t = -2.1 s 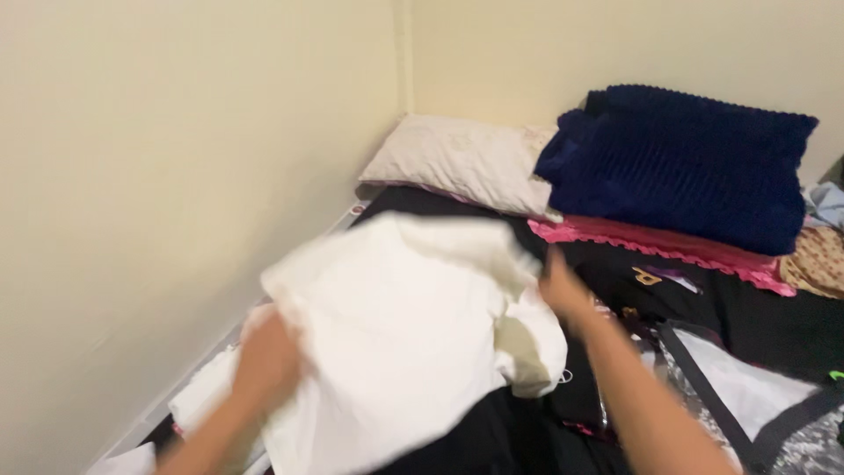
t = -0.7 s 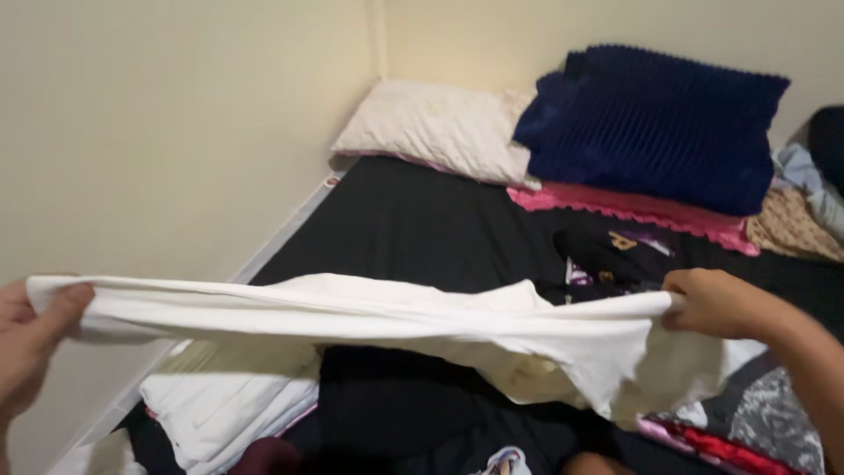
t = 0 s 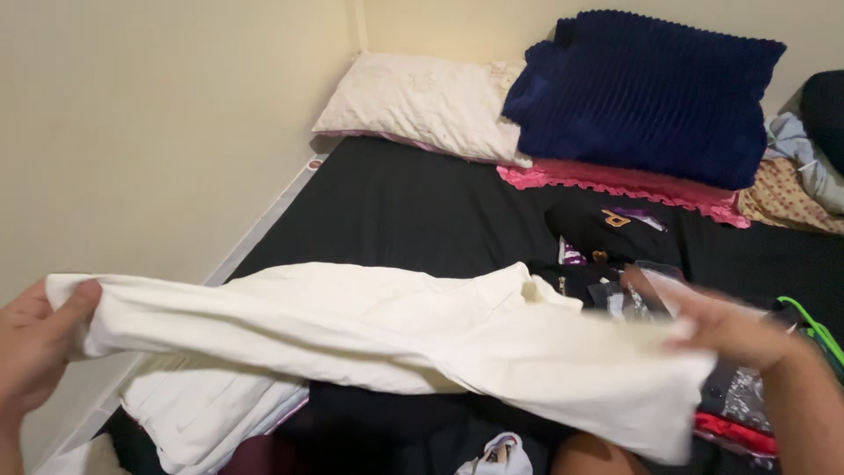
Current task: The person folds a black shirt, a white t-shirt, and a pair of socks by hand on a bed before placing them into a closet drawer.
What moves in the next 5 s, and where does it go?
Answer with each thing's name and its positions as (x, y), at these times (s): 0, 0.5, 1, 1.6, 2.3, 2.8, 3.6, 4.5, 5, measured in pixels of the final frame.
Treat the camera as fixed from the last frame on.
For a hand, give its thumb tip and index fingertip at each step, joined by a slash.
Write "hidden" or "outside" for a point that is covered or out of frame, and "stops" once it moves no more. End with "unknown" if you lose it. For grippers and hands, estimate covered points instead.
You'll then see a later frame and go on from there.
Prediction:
white long-sleeve shirt: (402, 330) (413, 308) (401, 260) (434, 239) (374, 0) (393, 291) (403, 302) (399, 301) (425, 298)
left hand: (90, 284)/(102, 285) (196, 313)/(185, 300) (115, 246)/(102, 235) (112, 274)/(118, 265) outside (198, 370)/(195, 348) (212, 363)/(177, 319) (454, 254)/(444, 228) (407, 184)/(398, 178)
right hand: (663, 341)/(637, 281) (552, 298)/(544, 302) (592, 204)/(577, 207) (630, 139)/(621, 115) outside (568, 326)/(569, 321) (617, 349)/(614, 347) (468, 313)/(479, 280) (470, 313)/(481, 276)

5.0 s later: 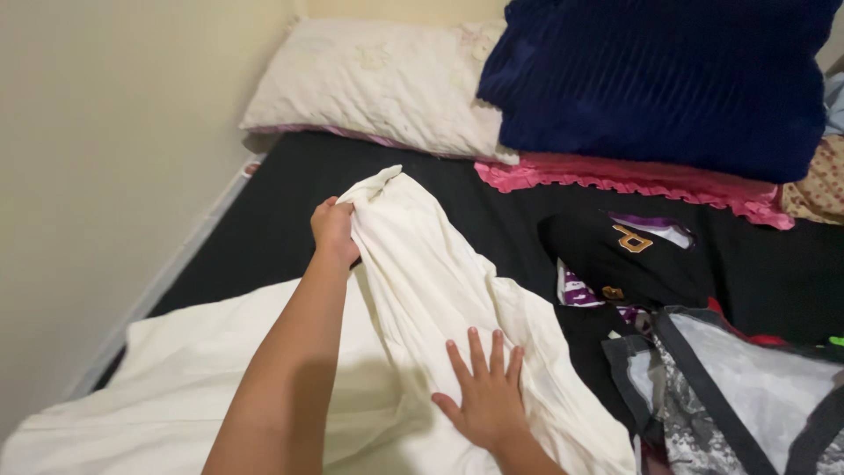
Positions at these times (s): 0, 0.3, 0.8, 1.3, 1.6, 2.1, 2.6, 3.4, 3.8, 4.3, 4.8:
white long-sleeve shirt: (376, 369) (350, 383) (342, 412) (341, 435) (328, 434) (321, 440) (341, 391) (344, 364) (348, 430) (364, 436) (384, 438)
left hand: (349, 204)/(338, 195) (285, 199)/(260, 195) (205, 271)/(194, 239) (64, 242)/(53, 215) outside outside (192, 327)/(196, 311) (144, 315)/(133, 303) outside (369, 368)/(369, 357) (388, 273)/(407, 272)
right hand: (435, 396)/(449, 339) (436, 408)/(441, 351) (449, 412)/(447, 372) (522, 397)/(528, 382) (530, 444)/(519, 441) (528, 448)/(521, 443) (436, 324)/(437, 302) (483, 254)/(491, 255) (555, 387)/(540, 332) (406, 395)/(431, 369) outside

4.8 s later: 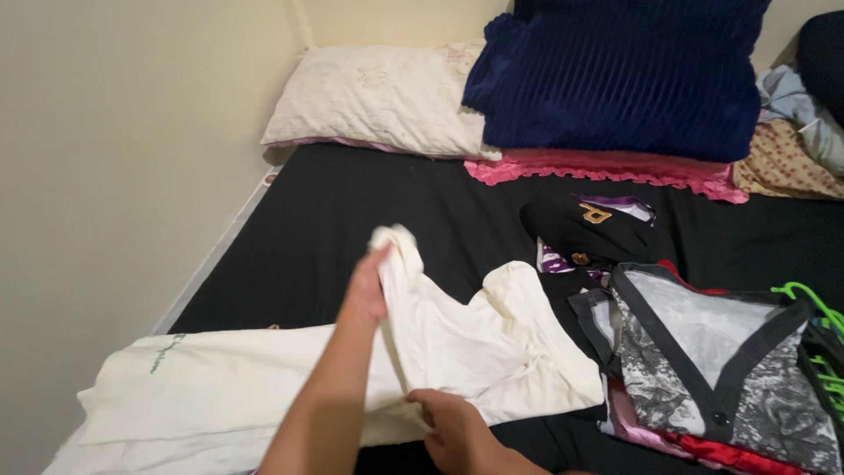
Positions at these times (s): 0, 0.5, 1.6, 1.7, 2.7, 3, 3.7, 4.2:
white long-sleeve shirt: (389, 369) (349, 381) (344, 388) (347, 383) (354, 383) (365, 387) (444, 362) (511, 335)
left hand: (388, 245)/(404, 245) (69, 304)/(87, 292) (137, 397)/(94, 404) (141, 397)/(97, 402) (157, 422)/(88, 421) (125, 431)/(134, 410) (315, 392)/(316, 407) (432, 317)/(421, 287)
right hand: (437, 436)/(410, 402) (426, 438)/(401, 404) (450, 331)/(469, 321) (460, 326)/(489, 323) (379, 390)/(392, 340) outside/(296, 435) (416, 390)/(433, 365) (477, 361)/(467, 352)

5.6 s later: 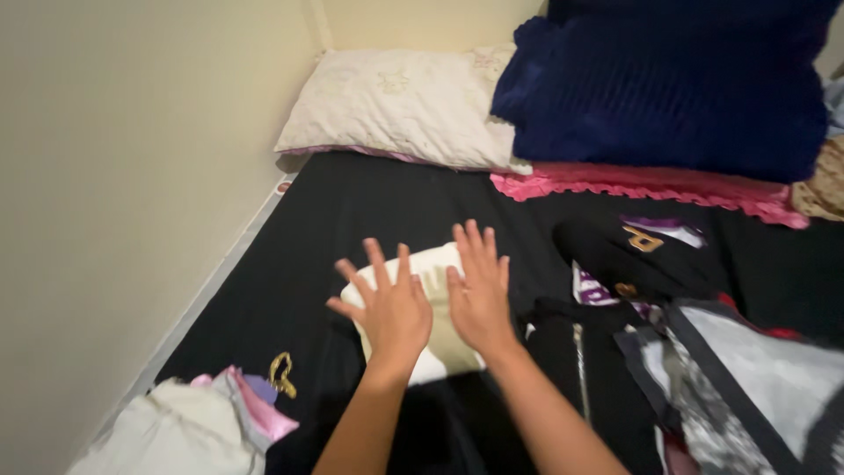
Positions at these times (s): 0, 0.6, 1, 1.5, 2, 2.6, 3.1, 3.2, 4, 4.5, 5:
white long-sleeve shirt: (433, 310) (422, 319) (422, 319) (422, 319) (401, 338) (493, 246) (634, 273) (629, 273) (613, 262) stops
black cap with gold P: (630, 257) (630, 257) (621, 241) (423, 302) (422, 299) (549, 275) (657, 255) stops
folded black shirt: (402, 435) (402, 435) (402, 435) (402, 435) (402, 435) (402, 435) (402, 435) (402, 435) (402, 435) (391, 443) (251, 453)
left hand: (420, 291)/(405, 262) (434, 332)/(386, 305) (436, 339)/(384, 306) (407, 359)/(387, 319) (366, 375)/(340, 343) (398, 384)/(350, 342) (398, 385)/(348, 341) (396, 386)/(348, 344) (354, 423)/(340, 392) outside outside
right hand: (451, 281)/(457, 245) (469, 287)/(474, 245) (657, 263)/(644, 217) (415, 400)/(408, 309) (431, 365)/(399, 314) (518, 270)/(527, 252) (653, 299)/(649, 244) (647, 311)/(641, 256) outside outside/(395, 473) outside

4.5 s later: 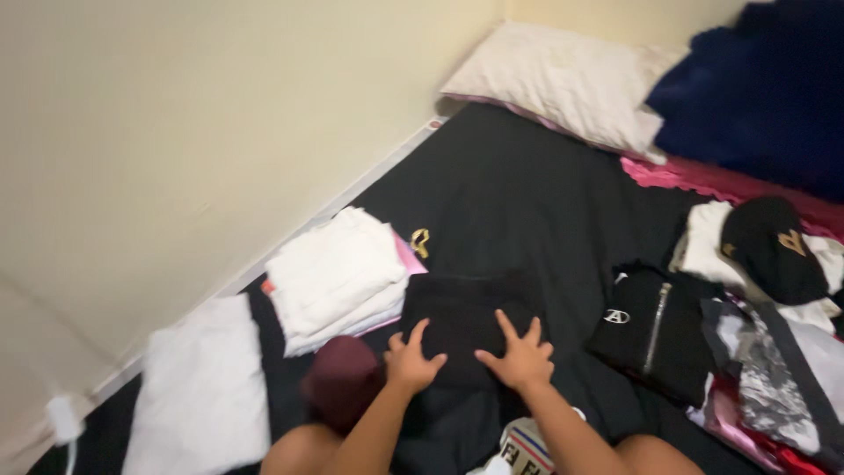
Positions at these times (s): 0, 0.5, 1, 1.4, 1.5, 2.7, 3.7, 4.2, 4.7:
folded black shirt: (472, 327) (423, 251) (328, 253) stops
white sock with striped cuff: (525, 455) (525, 455) (525, 455) (525, 455) (525, 455) (446, 281) (442, 303) (472, 335) (484, 239)
white sock with striped cuff: hidden (546, 425) (546, 425) (546, 425) (546, 425) (547, 286) (537, 303) (529, 319) (509, 375)
left hand: (442, 361)/(424, 321) (385, 275)/(361, 234) (307, 282)/(275, 260) (315, 283)/(281, 257) (349, 292)/(321, 252) (413, 261)/(421, 258) (415, 252)/(423, 244) (489, 276)/(489, 249) (449, 220)/(454, 203)
right hand: (478, 355)/(500, 312) (458, 253)/(473, 219) (335, 275)/(347, 234) (417, 264)/(412, 239) (471, 314)/(459, 299) (610, 258)/(605, 253) (632, 301)/(636, 268) (528, 258)/(526, 254) (506, 302)/(478, 308)

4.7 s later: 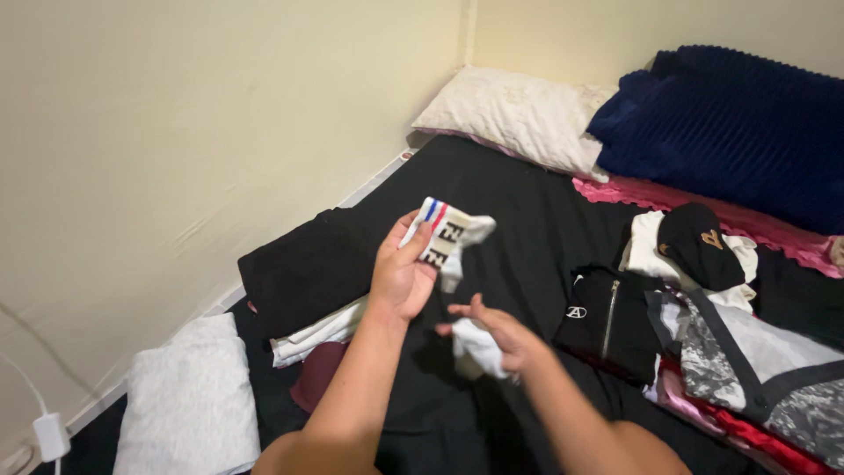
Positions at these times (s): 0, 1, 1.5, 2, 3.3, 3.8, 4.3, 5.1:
white sock with striped cuff: (451, 240) (447, 284) (460, 310) (474, 318) (471, 305) (476, 267) (446, 261) (453, 287)
white sock with striped cuff: (477, 350) (486, 331) (473, 321) (483, 328) (480, 313) (483, 270) (451, 265) (458, 280)
left hand: (422, 227)/(426, 214) (462, 260)/(458, 252) (471, 267)/(472, 256) (467, 272)/(469, 277) (458, 289)/(467, 273) (463, 298)/(470, 280) (450, 275)/(450, 283) (433, 259)/(440, 261)
right hand: (475, 300)/(452, 309) (489, 310)/(476, 297) (473, 263)/(478, 244) (493, 269)/(483, 266) (483, 288)/(469, 269) (492, 266)/(496, 245) (455, 293)/(454, 273) (468, 286)/(451, 283)

